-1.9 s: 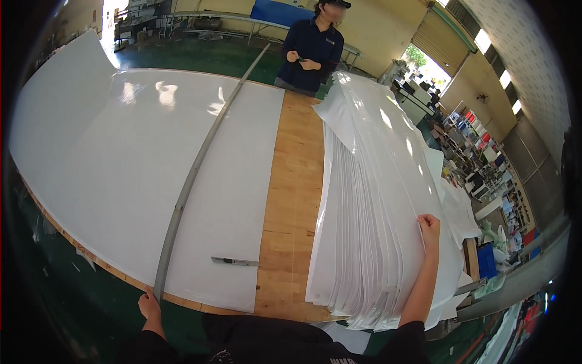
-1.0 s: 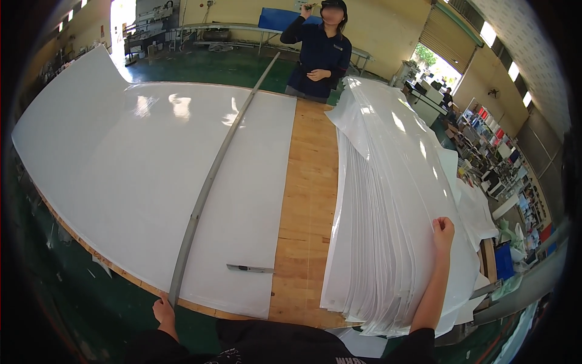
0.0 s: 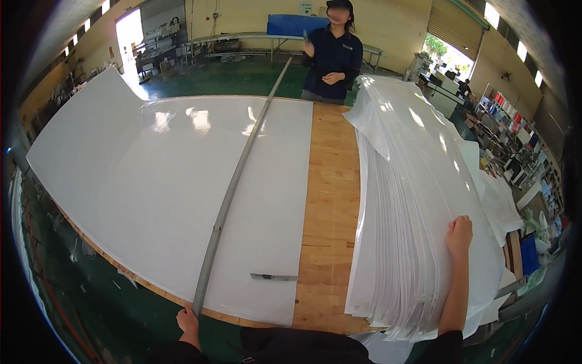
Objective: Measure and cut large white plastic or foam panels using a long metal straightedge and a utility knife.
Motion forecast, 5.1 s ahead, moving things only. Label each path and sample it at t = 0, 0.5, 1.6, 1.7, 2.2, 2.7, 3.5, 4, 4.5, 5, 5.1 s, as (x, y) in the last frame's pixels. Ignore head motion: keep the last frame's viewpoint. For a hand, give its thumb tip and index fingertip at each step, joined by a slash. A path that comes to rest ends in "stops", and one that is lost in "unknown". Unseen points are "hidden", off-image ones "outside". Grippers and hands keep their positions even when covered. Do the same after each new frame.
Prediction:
right hand: (453, 224)/(455, 224) (448, 229)/(451, 228) (453, 220)/(455, 213) (453, 220)/(455, 214) (451, 224)/(454, 215) (450, 225)/(455, 214) (453, 223)/(454, 218) (453, 219)/(457, 218) (452, 215)/(455, 218) stops

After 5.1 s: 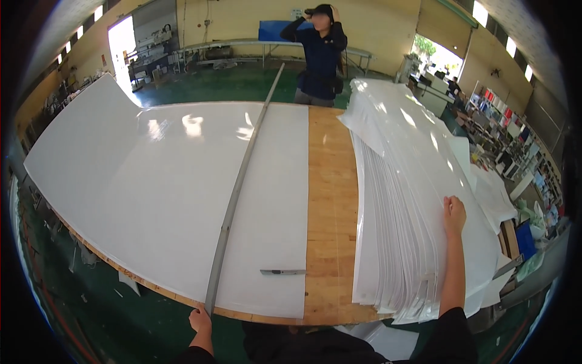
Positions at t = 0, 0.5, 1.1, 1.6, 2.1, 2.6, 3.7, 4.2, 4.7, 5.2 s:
silver utility knife: (283, 272) (283, 272) (283, 272) (283, 272) (283, 272) (283, 272) (284, 279) (310, 289) (328, 296) (243, 271)
long metal straightedge: (236, 187) (237, 189) (238, 192) (235, 195) (234, 198) (234, 201) (225, 235) (232, 213) (235, 205) (235, 207)
left hand: (198, 304)/(201, 313) (199, 305)/(201, 314) (198, 304)/(201, 314) (198, 304)/(200, 313) (197, 304)/(200, 314) (198, 303)/(201, 312) (203, 304)/(207, 313) (201, 306)/(207, 315) (203, 306)/(207, 316) (214, 311)/(210, 319)
right hand: (446, 200)/(449, 205) (446, 208)/(452, 202) (453, 210)/(453, 204) (457, 207)/(457, 201) (452, 206)/(452, 203) (448, 206)/(446, 204) (285, 280)/(282, 276) (311, 292)/(311, 284) (320, 293)/(322, 285) (234, 271)/(221, 261)

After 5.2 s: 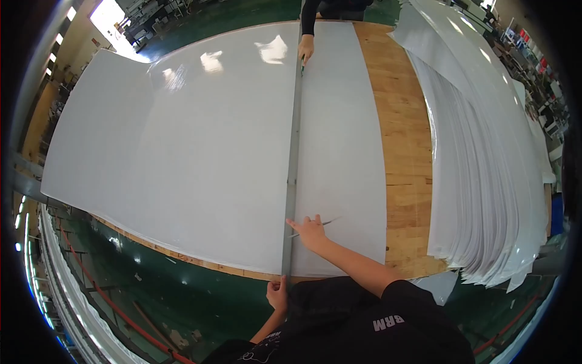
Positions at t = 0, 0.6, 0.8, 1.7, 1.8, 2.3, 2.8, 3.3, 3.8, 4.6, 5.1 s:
silver utility knife: (314, 227) (318, 226) (317, 229) (349, 112) (343, 98) (341, 84) (327, 73) (316, 68) (315, 93) (315, 176) (313, 255)
long metal straightedge: (294, 150) (293, 151) (290, 147) (294, 124) (294, 123) (293, 130) (293, 129) (295, 131) (295, 133) (292, 164) (291, 175)
left hand: (284, 277)/(280, 285) (275, 191)/(274, 192) (285, 169)/(279, 169) (286, 173)/(274, 168) (286, 174)/(274, 170) (285, 178)/(275, 170) (286, 179)/(276, 170) (287, 180)/(278, 170) (288, 177)/(279, 169) (284, 170)/(274, 164) (284, 166)/(271, 163)
right hand: (304, 230)/(288, 220) (304, 231)/(288, 221) (301, 230)/(287, 221) (352, 95)/(348, 110) (356, 82)/(347, 96) (355, 83)/(348, 83) (337, 60)/(331, 69) (320, 56)/(316, 68) (320, 78)/(315, 91) (326, 161)/(318, 174) (319, 242)/(313, 255)

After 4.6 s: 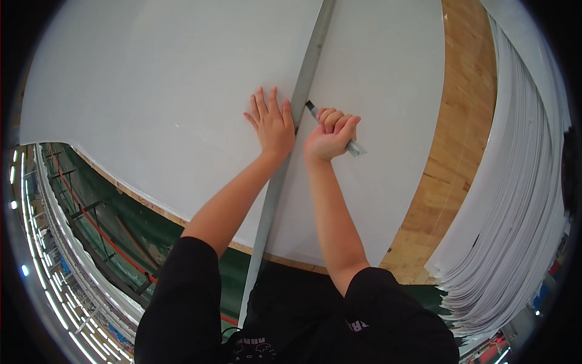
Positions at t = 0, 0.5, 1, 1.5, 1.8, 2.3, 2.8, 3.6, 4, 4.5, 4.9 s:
silver utility knife: (335, 129) (300, 245) (286, 276) (384, 199) (399, 18) outside (344, 54) (290, 238) (272, 299) (338, 280) (379, 139)
long metal straightedge: (301, 96) (297, 111) (302, 90) (310, 56) (324, 40) (322, 50) (310, 76) (296, 129) (272, 184) (286, 126) (306, 90)
left hand: (286, 103)/(273, 89) (287, 97)/(269, 86) (288, 99)/(270, 88) (288, 101)/(273, 91) (294, 111)/(278, 97) (289, 115)/(278, 96) (291, 106)/(276, 92) (286, 94)/(262, 83) (287, 90)/(264, 77) (284, 90)/(261, 84) (289, 96)/(267, 85)
right hand: (362, 116)/(341, 132) (313, 234)/(300, 247) (293, 261)/(288, 274) (414, 183)/(392, 198) (427, 14)/(410, 25) outside (367, 34)/(351, 52) (306, 235)/(293, 240) (272, 298)/(269, 300) (362, 286)/(343, 283) (412, 128)/(387, 138)

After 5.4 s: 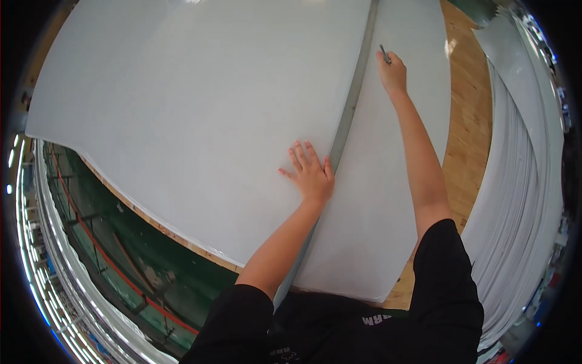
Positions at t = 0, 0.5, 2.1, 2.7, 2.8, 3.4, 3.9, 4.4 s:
silver utility knife: (387, 59) (394, 266) (307, 261) (322, 297) (327, 306) (326, 305) (302, 299) (295, 308)
long metal straightedge: (346, 123) (342, 127) (313, 199) (311, 199) (309, 205) (306, 210) stops
left hand: (322, 158)/(303, 144) (331, 159)/(304, 145) (290, 280)/(290, 275) (291, 278)/(289, 275) (290, 279)/(289, 277) stops
right hand: (383, 57)/(385, 67) (391, 263)/(402, 257) (307, 267)/(305, 260) (314, 296)/(313, 292) (324, 303)/(323, 294) (323, 306)/(320, 304) (297, 299)/(298, 298) (289, 306)/(291, 305)

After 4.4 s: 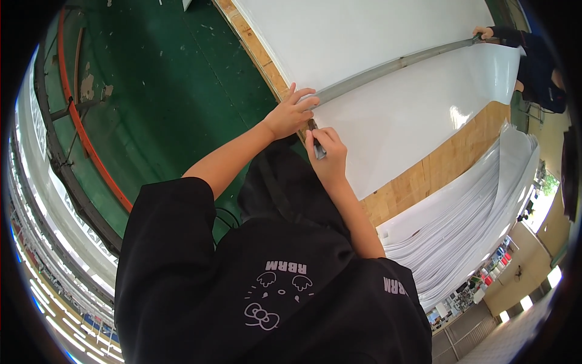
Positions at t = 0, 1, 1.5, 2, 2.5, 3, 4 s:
silver utility knife: (316, 141) (322, 147) (336, 138) (331, 139) (334, 136) (371, 137) (380, 138)
long metal straightedge: (398, 64) (399, 62) (402, 62) (400, 62) (399, 61) (401, 55) (452, 48)
left hand: (304, 121)/(309, 118) (308, 119)/(311, 113) (306, 122)/(309, 117) (305, 123)/(309, 117) (305, 124)/(310, 118) (306, 118)/(317, 109) (315, 112)/(326, 101)
right hand: (311, 134)/(314, 135) (312, 138)/(316, 137) (325, 127)/(328, 133) (323, 127)/(327, 130) (333, 121)/(334, 128) (368, 125)/(369, 131) (378, 128)/(381, 131)

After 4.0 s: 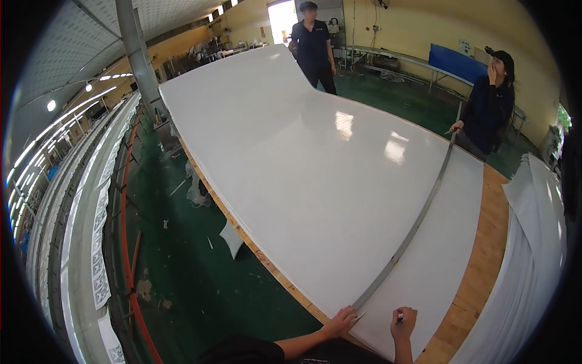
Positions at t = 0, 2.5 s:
long metal straightedge: (418, 223) (389, 271)

